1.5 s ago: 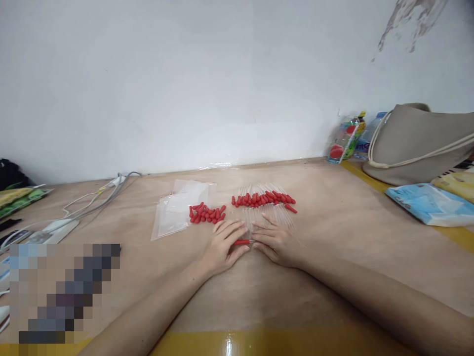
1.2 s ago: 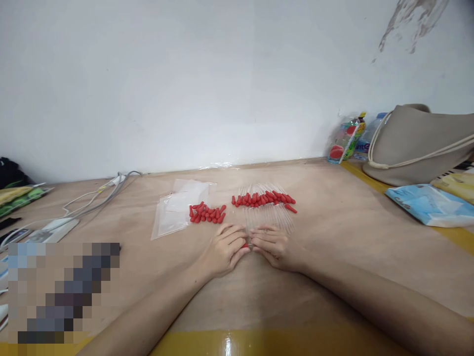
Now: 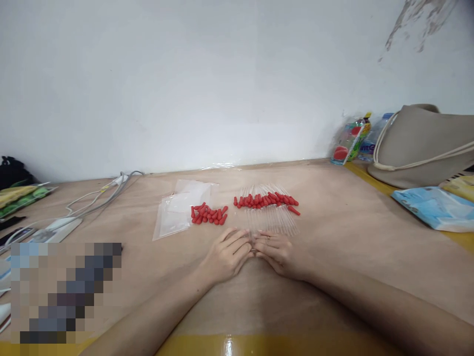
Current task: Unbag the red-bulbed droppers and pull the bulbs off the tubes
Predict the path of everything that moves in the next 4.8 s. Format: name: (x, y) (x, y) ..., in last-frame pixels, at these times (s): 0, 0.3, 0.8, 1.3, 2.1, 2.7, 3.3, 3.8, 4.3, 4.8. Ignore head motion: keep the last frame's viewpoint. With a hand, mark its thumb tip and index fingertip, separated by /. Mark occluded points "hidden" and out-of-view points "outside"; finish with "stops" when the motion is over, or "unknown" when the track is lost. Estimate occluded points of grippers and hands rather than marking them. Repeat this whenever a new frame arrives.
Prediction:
red dropper bulb: (240, 254) (235, 253) (227, 250) (184, 195) hidden hidden hidden hidden hidden hidden
clear dropper tube: (255, 253) (254, 253) (265, 240) (252, 222) hidden hidden hidden hidden hidden hidden
red dropper bulb: (236, 201) (236, 201) (236, 201) (236, 201) (236, 201) (236, 203) (240, 237) (243, 240) (250, 245) (247, 250)
clear dropper tube: hidden hidden hidden hidden hidden hidden (257, 232) (258, 241) (256, 245) (254, 250)
left hand: (251, 253)/(254, 249) (248, 254)/(249, 255) (231, 249)/(232, 252) (192, 196)/(190, 192) (221, 195)/(218, 196) (234, 196)/(229, 201) (237, 242)/(233, 246) (238, 244)/(235, 248) (250, 246)/(254, 241) (248, 252)/(249, 252)
right hand: (259, 253)/(253, 253) (269, 253)/(254, 250) (279, 246)/(265, 240) (258, 227)/(254, 229) (237, 233)/(242, 227) (234, 226)/(239, 223) (268, 247)/(264, 223) (263, 244)/(257, 232) (259, 248)/(249, 242) (268, 251)/(253, 248)

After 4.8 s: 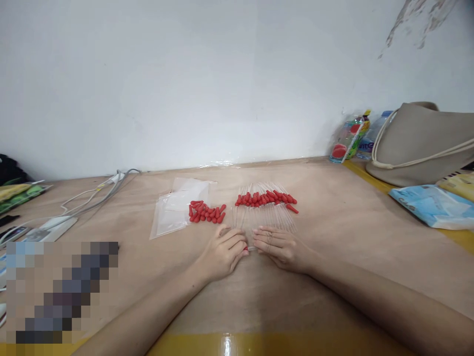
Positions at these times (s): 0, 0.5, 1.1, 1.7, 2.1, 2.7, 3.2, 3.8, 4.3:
red dropper bulb: (245, 249) (220, 223) (194, 203) hidden hidden hidden hidden hidden hidden
clear dropper tube: (253, 249) (262, 231) (241, 216) hidden hidden hidden hidden hidden hidden
red dropper bulb: hidden hidden hidden (239, 202) (239, 201) (242, 237) (244, 242) (245, 247) (246, 252)
clear dropper tube: hidden hidden hidden hidden hidden (259, 235) (258, 241) (252, 249) (253, 252)
left hand: (246, 250)/(247, 250) (216, 226)/(222, 220) (196, 205)/(192, 205) (236, 200)/(232, 201) (236, 195)/(233, 199) (235, 241)/(237, 238) (246, 248)/(249, 235) (246, 251)/(248, 253) (244, 252)/(246, 258)
right hand: (266, 249)/(251, 246) (273, 234)/(266, 228) (244, 222)/(242, 220) (260, 226)/(262, 226) (278, 222)/(275, 217) (264, 243)/(254, 225) (259, 243)/(251, 238) (261, 250)/(250, 248) (266, 253)/(253, 251)

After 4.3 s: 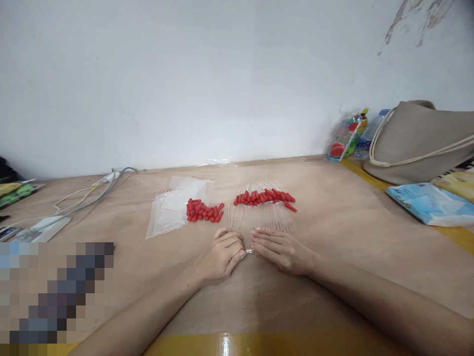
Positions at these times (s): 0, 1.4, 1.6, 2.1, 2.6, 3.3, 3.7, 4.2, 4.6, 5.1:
red dropper bulb: (244, 251) (196, 203) (196, 198) hidden hidden hidden hidden hidden hidden hidden
clear dropper tube: (251, 251) (256, 220) (244, 214) hidden hidden hidden hidden hidden hidden hidden
red dropper bulb: hidden hidden hidden (236, 201) (237, 199) (239, 235) (243, 238) (248, 241) (245, 247) (225, 220)
clear dropper tube: hidden hidden hidden hidden hidden (259, 228) (258, 236) (252, 241) (253, 246) (265, 235)
left hand: (242, 251)/(244, 257) (200, 207)/(201, 197) (202, 199)/(199, 193) (211, 198)/(208, 202) (238, 201)/(232, 204) (234, 242)/(235, 240) (238, 244)/(242, 235) (247, 245)/(252, 241) (245, 249)/(247, 249) (230, 247)/(234, 244)
right hand: (264, 252)/(251, 250) (264, 225)/(259, 223) (247, 216)/(246, 219) (228, 240)/(237, 225) (237, 233)/(240, 231) (267, 238)/(262, 216) (259, 239)/(251, 234) (257, 243)/(249, 242) (260, 249)/(250, 244) (275, 239)/(264, 234)

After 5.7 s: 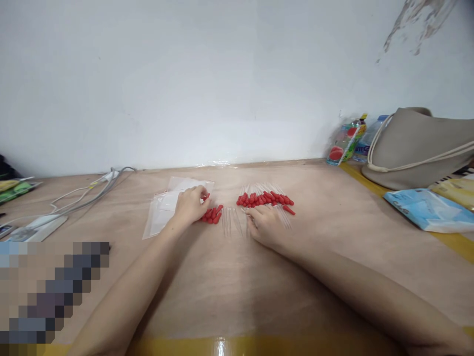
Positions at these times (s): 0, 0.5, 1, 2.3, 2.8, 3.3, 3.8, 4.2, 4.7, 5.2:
red dropper bulb: hidden (239, 200) (240, 197) (241, 241) (244, 245) (221, 221) (202, 202) (203, 203) hidden hidden
clear dropper tube: hidden hidden hidden (252, 240) (249, 245) (253, 238) (255, 219) (246, 217) hidden hidden
left hand: (210, 198)/(207, 197) (216, 196)/(213, 201) (247, 197)/(241, 200) (244, 245)/(246, 240) (243, 249)/(245, 250) (230, 247)/(233, 246) (202, 204)/(203, 195) (210, 202)/(208, 206) (229, 199)/(226, 200) (242, 202)/(238, 197)
right hand: (252, 217)/(246, 216) (231, 232)/(241, 228) (256, 231)/(257, 230) (254, 243)/(246, 238) (254, 249)/(247, 246) (265, 241)/(256, 238) (261, 223)/(256, 221) (248, 219)/(248, 220) (234, 231)/(244, 224) (263, 230)/(263, 228)

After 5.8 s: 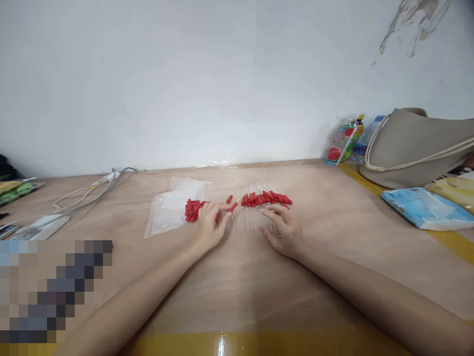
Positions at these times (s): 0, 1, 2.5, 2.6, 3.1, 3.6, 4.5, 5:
red dropper bulb: (232, 208) (244, 243) (175, 204) (176, 205) (181, 209) stops
clear dropper tube: (242, 198) (249, 243) (259, 219) (258, 216) (247, 219) hidden hidden hidden
red dropper bulb: (230, 199) (230, 199) (230, 199) (230, 199) (230, 199) (217, 190) (236, 242) (243, 243)
clear dropper tube: (237, 190) (237, 190) (237, 190) (237, 190) (237, 190) (226, 185) (249, 240) (247, 243)
left hand: (229, 213)/(230, 211) (243, 245)/(248, 243) (177, 208)/(179, 201) (178, 208)/(175, 201) (189, 202)/(187, 200) (218, 191)/(214, 190) (237, 245)/(239, 243) (242, 246)/(246, 242)
right hand: (265, 226)/(261, 211) (252, 247)/(247, 243) (267, 223)/(261, 219) (264, 221)/(257, 218) (250, 219)/(252, 223) (244, 222)/(249, 216) (253, 243)/(245, 233) (251, 247)/(244, 244)

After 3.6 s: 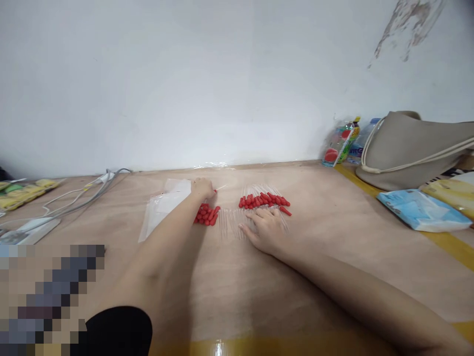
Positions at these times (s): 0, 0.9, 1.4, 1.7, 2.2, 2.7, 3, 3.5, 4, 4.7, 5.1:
red dropper bulb: (214, 192) (233, 245) (240, 246) (237, 251) (199, 224) (169, 204) (175, 208) (178, 201) hidden hidden hidden
clear dropper tube: (223, 187) (247, 243) (244, 246) (244, 250) (256, 238) (256, 219) (239, 217) hidden hidden hidden hidden
red-bulbed dropper: hidden hidden hidden hidden hidden hidden hidden (242, 202) (242, 200) (238, 227) (242, 243)
left hand: (215, 192)/(211, 191) (235, 249)/(236, 246) (240, 249)/(244, 245) (239, 252)/(242, 249) (228, 249)/(231, 247) (174, 205)/(172, 202) (180, 205)/(178, 207) (180, 200)/(180, 199) (247, 208)/(242, 201) (224, 236)/(226, 233) (227, 247)/(232, 242)
right hand: (242, 225)/(247, 218) (250, 246)/(242, 236) (248, 250)/(242, 248) (251, 252)/(245, 249) (270, 242)/(259, 239) (262, 225)/(254, 221) (241, 224)/(241, 228) (221, 231)/(231, 229) (260, 229)/(259, 227) (259, 236)/(257, 211) (253, 245)/(244, 239)

